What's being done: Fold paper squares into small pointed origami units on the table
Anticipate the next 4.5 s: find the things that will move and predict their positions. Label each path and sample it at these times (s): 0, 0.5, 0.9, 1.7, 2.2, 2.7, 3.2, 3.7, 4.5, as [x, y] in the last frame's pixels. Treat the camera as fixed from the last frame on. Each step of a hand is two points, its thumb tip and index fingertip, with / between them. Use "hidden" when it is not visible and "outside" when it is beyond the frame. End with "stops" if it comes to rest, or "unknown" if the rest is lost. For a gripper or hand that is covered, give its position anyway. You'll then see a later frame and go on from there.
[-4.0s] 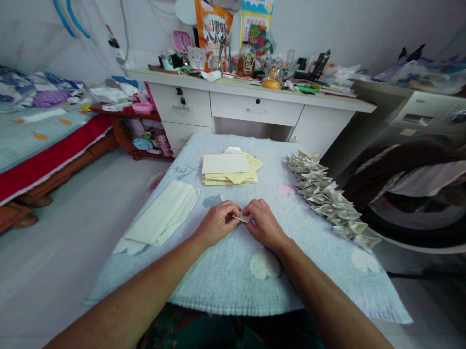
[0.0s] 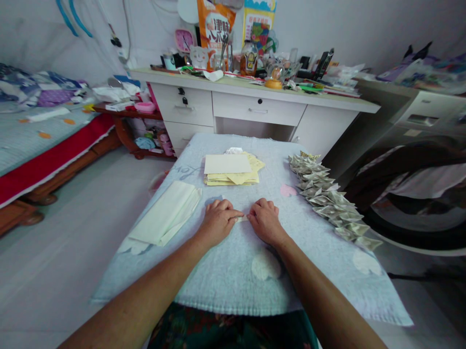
right hand: [249, 215]/[251, 216] [242, 218]/[248, 213] [242, 219]/[247, 214] [243, 219]/[245, 218] [245, 216]/[247, 222] [245, 215]/[249, 222] [242, 217]/[249, 225] stops

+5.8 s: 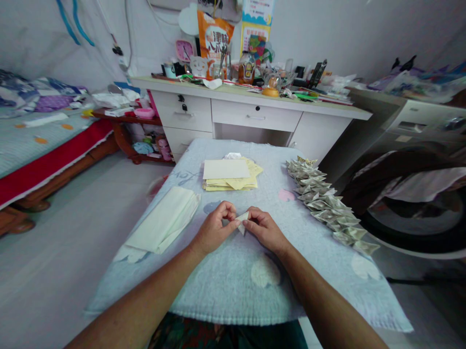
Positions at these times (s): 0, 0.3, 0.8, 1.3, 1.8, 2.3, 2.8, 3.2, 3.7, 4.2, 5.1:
left hand: [239, 220]/[236, 218] [237, 220]/[238, 219] [244, 229]/[239, 224] [244, 227]/[238, 223] [244, 229]/[238, 221] [244, 228]/[237, 219] [241, 223]/[238, 215] [234, 217]/[233, 212] [239, 223]/[234, 207] [241, 225]/[237, 221] [241, 225]/[234, 224]
right hand: [242, 221]/[248, 229] [243, 220]/[246, 227] [241, 223]/[245, 224] [240, 225]/[244, 225] [242, 224]/[246, 221] [242, 222]/[247, 220] [243, 220]/[244, 214] [245, 222]/[235, 215] [242, 217]/[241, 214] [241, 217]/[244, 222] [239, 220]/[241, 224]

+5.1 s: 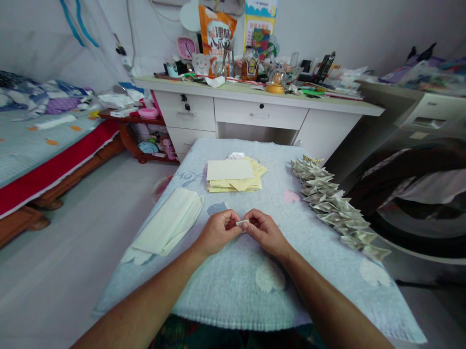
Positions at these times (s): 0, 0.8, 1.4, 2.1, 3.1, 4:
right hand: [244, 224]/[245, 227] [247, 223]/[246, 217] [249, 228]/[246, 224] [247, 234]/[245, 226] [246, 234]/[242, 229] [245, 226]/[242, 228]

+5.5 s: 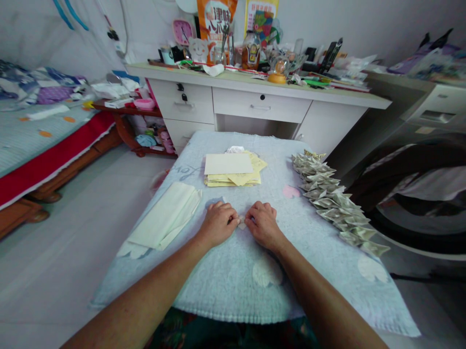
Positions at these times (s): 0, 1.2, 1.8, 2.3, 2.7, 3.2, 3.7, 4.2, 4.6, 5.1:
left hand: [238, 220]/[236, 223] [238, 221]/[238, 219] [242, 221]/[242, 218] [242, 222]/[241, 223] [241, 223]/[239, 225] [240, 222]/[239, 222] [240, 221]/[238, 224] [243, 221]/[241, 223] [238, 214]/[239, 210] [240, 218]/[243, 219]

